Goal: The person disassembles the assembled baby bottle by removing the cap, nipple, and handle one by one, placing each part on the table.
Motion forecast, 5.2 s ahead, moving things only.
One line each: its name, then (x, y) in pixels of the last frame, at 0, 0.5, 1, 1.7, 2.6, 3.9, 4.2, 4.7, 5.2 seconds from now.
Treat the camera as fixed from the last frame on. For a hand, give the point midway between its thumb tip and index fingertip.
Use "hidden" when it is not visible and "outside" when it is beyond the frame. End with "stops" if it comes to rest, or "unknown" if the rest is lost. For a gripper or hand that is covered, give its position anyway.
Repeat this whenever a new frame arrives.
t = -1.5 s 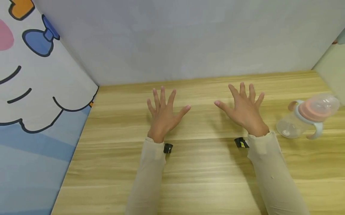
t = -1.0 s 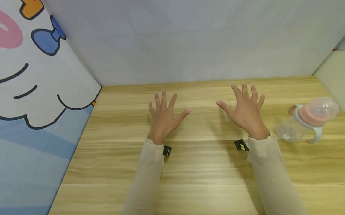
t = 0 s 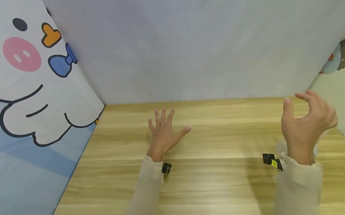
clear baby bottle with pale blue handles: (281, 147) (281, 147) (289, 139) (277, 130) (242, 121) (209, 123) (202, 125) (200, 129) (198, 133)
clear dome bottle cap: (312, 125) (312, 125) (312, 118) (299, 112) (264, 104) (229, 107) (224, 109) (220, 112) (217, 115)
pink nipple ring with straw: hidden hidden hidden (290, 118) (255, 111) (223, 114) (217, 116) (213, 119) (210, 123)
left hand: (179, 118) (181, 118) (184, 119) (185, 121) (189, 121) (195, 120) (196, 120) (200, 123) (202, 127)
right hand: (283, 98) (291, 104) (289, 110) (281, 106) (249, 98) (216, 102) (210, 104) (206, 108) (203, 112)

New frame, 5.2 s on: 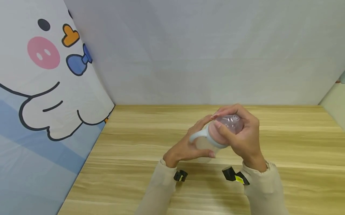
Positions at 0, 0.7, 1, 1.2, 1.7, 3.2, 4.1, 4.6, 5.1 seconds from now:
clear dome bottle cap: (230, 124) (231, 125) (232, 123) (232, 123) (233, 122) (234, 126) (237, 128) (236, 125) (240, 124)
left hand: (210, 134) (212, 136) (214, 135) (215, 135) (216, 136) (215, 140) (214, 140) stops
right hand: (214, 119) (213, 119) (215, 116) (216, 115) (218, 114) (221, 116) (226, 118) (228, 116) (233, 113)

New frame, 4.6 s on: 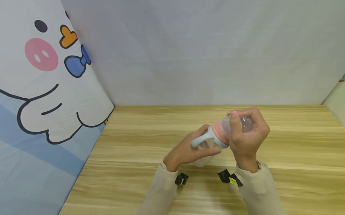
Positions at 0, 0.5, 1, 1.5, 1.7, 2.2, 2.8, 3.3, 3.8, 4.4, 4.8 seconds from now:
clear dome bottle cap: (239, 124) (243, 123) (251, 120) (258, 119) (261, 118) (265, 119) (280, 112) (289, 109) (293, 107) (295, 109) (296, 110)
right hand: (230, 115) (235, 112) (243, 109) (251, 107) (253, 106) (258, 109) (271, 100) (278, 95) (281, 97) (283, 97) (283, 99)

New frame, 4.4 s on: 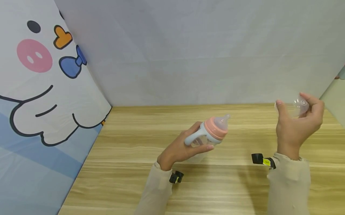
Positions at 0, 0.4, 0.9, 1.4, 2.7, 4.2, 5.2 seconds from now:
clear dome bottle cap: (292, 107) (293, 109) (293, 111) (288, 114) (281, 123) (276, 129) (274, 132)
right hand: (280, 96) (280, 97) (278, 101) (275, 107) (267, 115) (265, 119) (262, 121)

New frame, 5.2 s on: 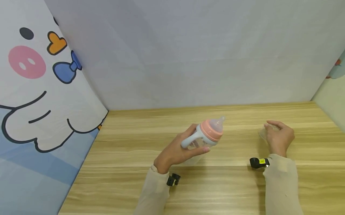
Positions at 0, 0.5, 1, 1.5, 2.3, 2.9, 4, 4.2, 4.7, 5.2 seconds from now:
right hand: (258, 121) (259, 119) (262, 109) (268, 97) (256, 95) (236, 99) (215, 106) (208, 109) (201, 111) (199, 111)

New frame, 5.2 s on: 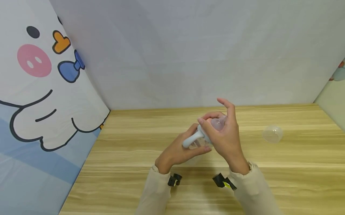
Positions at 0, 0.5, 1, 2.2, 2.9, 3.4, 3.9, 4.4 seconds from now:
pink nipple ring with straw: (215, 127) (216, 124) (218, 122) (210, 123) (215, 119) (217, 116) (226, 113) (238, 108)
right hand: (204, 109) (204, 109) (205, 110) (209, 116) (204, 115) (208, 109) (213, 113) (223, 107)

